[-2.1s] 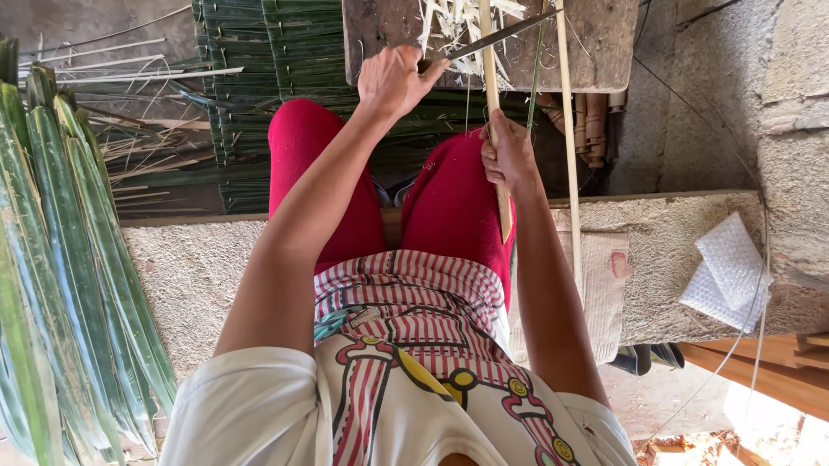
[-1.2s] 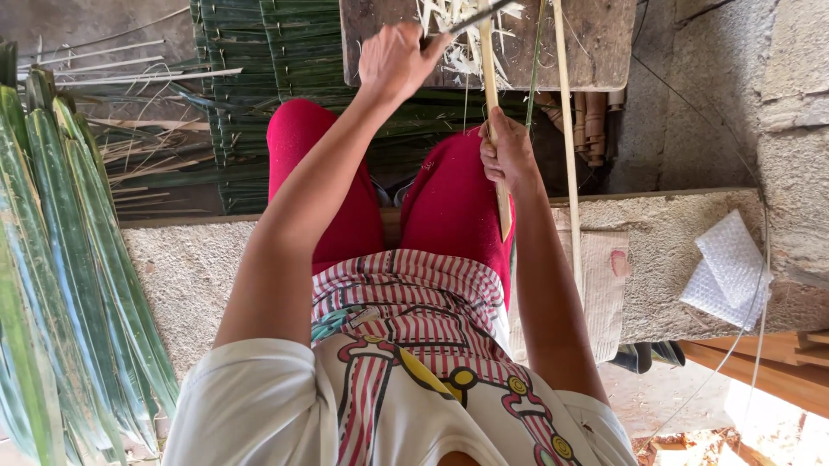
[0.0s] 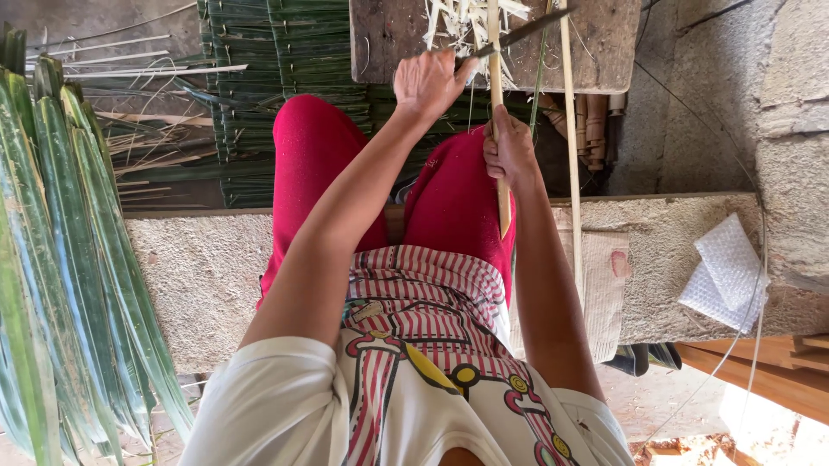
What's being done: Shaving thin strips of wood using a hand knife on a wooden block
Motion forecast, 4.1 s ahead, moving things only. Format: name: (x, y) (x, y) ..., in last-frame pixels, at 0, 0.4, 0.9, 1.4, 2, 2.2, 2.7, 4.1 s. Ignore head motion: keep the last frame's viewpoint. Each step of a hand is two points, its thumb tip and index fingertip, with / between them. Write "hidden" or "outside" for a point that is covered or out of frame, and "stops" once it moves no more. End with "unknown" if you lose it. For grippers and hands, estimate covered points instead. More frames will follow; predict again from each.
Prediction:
long dark-bladed knife: (495, 45) (488, 35) (476, 65) (473, 67) (488, 54) (491, 31) (486, 58) (482, 65)
left hand: (475, 54)/(447, 70) (465, 53)/(436, 73) (440, 88)/(407, 108) (439, 86)/(406, 107) (463, 75)/(438, 86) (467, 53)/(444, 69) (467, 79)/(439, 99) (458, 79)/(424, 99)

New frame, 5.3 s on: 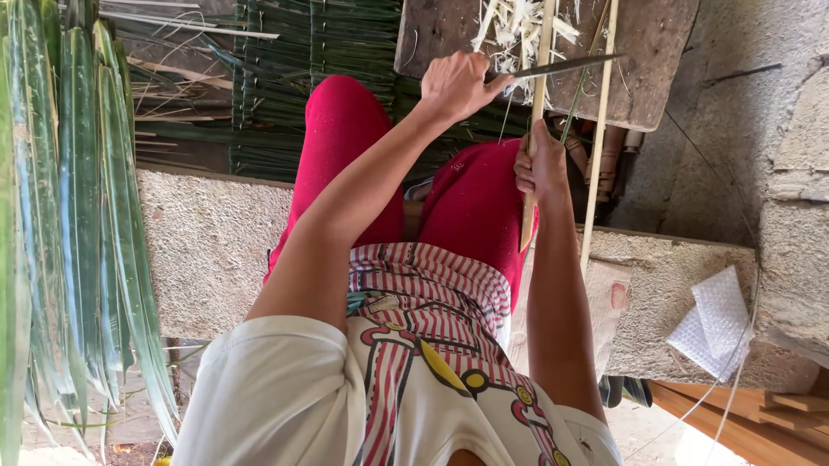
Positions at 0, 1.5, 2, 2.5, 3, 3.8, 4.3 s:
long dark-bladed knife: (535, 71) (526, 86) (522, 59) (520, 85) (521, 71) (513, 64) (508, 62)
pale wood strip with pointed end: (539, 93) (534, 94) (529, 90) (529, 94) (530, 89) (533, 88) (538, 51)
left hand: (513, 75)/(475, 84) (497, 94)/(459, 106) (505, 67)/(469, 82) (494, 91)/(458, 104) (499, 65)/(464, 82) (491, 81)/(461, 99) (474, 89)/(457, 104)

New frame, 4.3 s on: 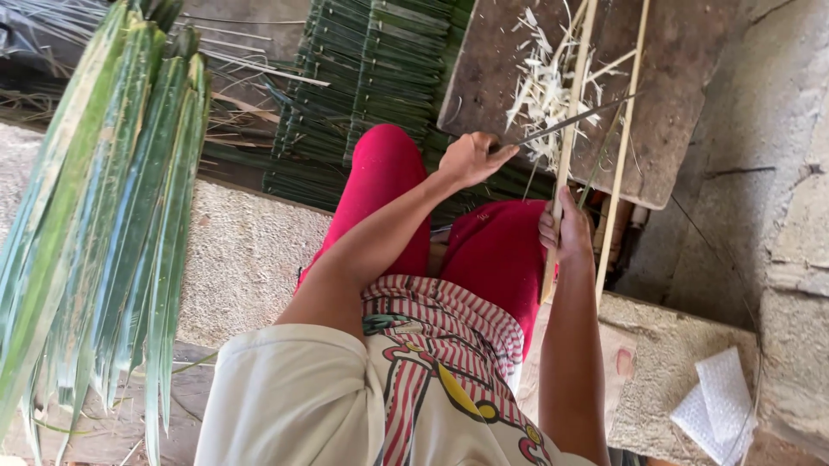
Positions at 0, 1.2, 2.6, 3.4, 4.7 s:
long dark-bladed knife: (544, 132) (536, 120) (537, 140) (531, 137) (537, 150)
left hand: (512, 150)/(493, 162) (506, 144)/(485, 146) (506, 156)/(485, 153) (502, 154)/(486, 151) (511, 159)/(479, 165)
right hand: (564, 184)/(546, 206) (561, 196)/(545, 183) (561, 192)/(539, 181) (559, 190)/(536, 184) (554, 187)/(531, 184)

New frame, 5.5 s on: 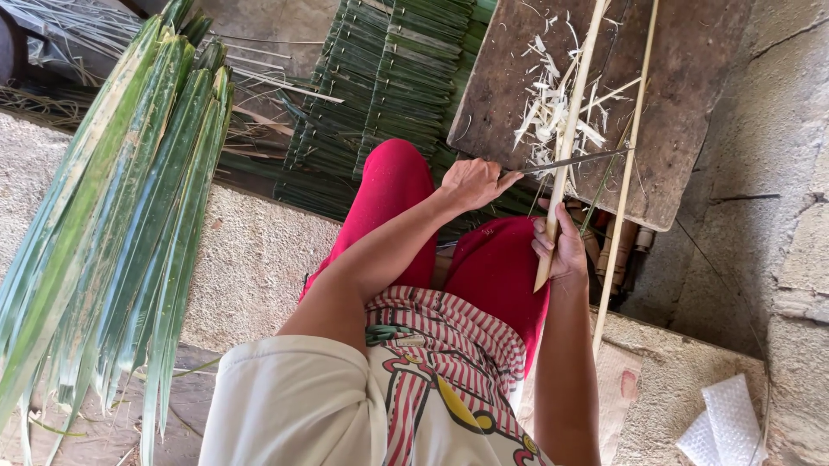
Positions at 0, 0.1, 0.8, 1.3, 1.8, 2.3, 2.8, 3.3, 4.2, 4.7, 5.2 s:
pale wood strip with pointed end: (570, 132) (570, 132) (570, 132) (569, 132) (570, 128) (569, 128) (569, 129) (571, 122) (570, 119) (584, 117) (581, 119)
left hand: (520, 173)/(490, 183) (520, 172)/(490, 183) (517, 174)/(487, 181) (516, 175)/(488, 180) (517, 175)/(486, 181) (517, 173)/(486, 181) (516, 171)/(486, 179) (515, 173)/(487, 176) (526, 172)/(501, 181) (536, 171)/(511, 179) (526, 174)/(501, 182)

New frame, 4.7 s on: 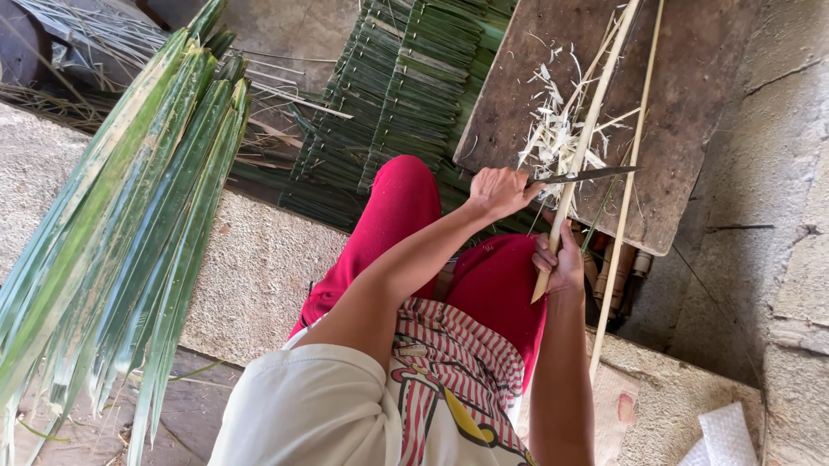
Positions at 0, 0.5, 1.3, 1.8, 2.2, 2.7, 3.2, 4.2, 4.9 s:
long dark-bladed knife: (558, 179) (552, 183) (562, 148) (559, 177) (550, 183) (545, 182) (548, 185) (561, 181) (566, 158)
pale wood strip with pointed end: (584, 137) (581, 140) (575, 162) (578, 162) (578, 162) (574, 170) stops
left hand: (538, 186)/(513, 193) (529, 188)/(503, 196) (537, 164)/(512, 173) (537, 180)/(511, 195) (528, 188)/(495, 202) (519, 188)/(490, 195) (523, 188)/(493, 194) (540, 180)/(512, 189) (550, 156)/(519, 168)

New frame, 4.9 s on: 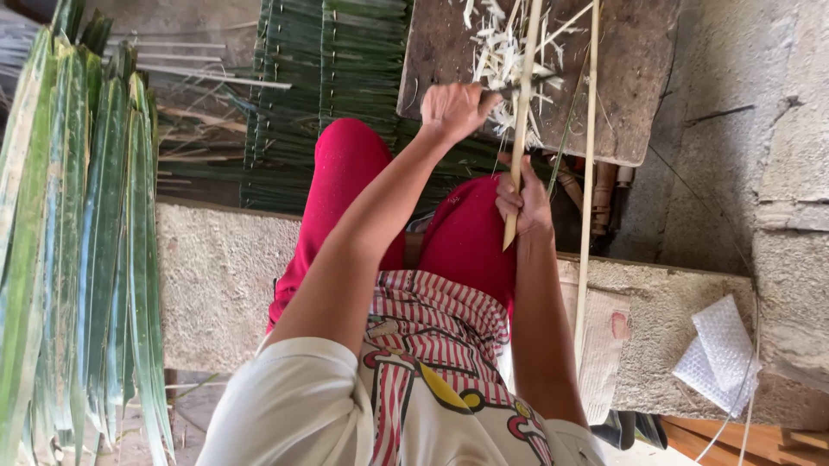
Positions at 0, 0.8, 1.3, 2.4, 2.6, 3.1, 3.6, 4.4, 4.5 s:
long dark-bladed knife: (516, 84) (517, 108) (529, 94) (510, 135) (511, 133) (517, 118) (519, 119) (517, 88) (513, 90)
left hand: (497, 86)/(468, 106) (494, 113)/(462, 125) (507, 94)/(477, 103) (482, 143)/(452, 153) (482, 142)/(453, 151) (491, 130)/(464, 136) (494, 128)/(469, 145) (494, 97)/(464, 114) (493, 98)/(466, 112)

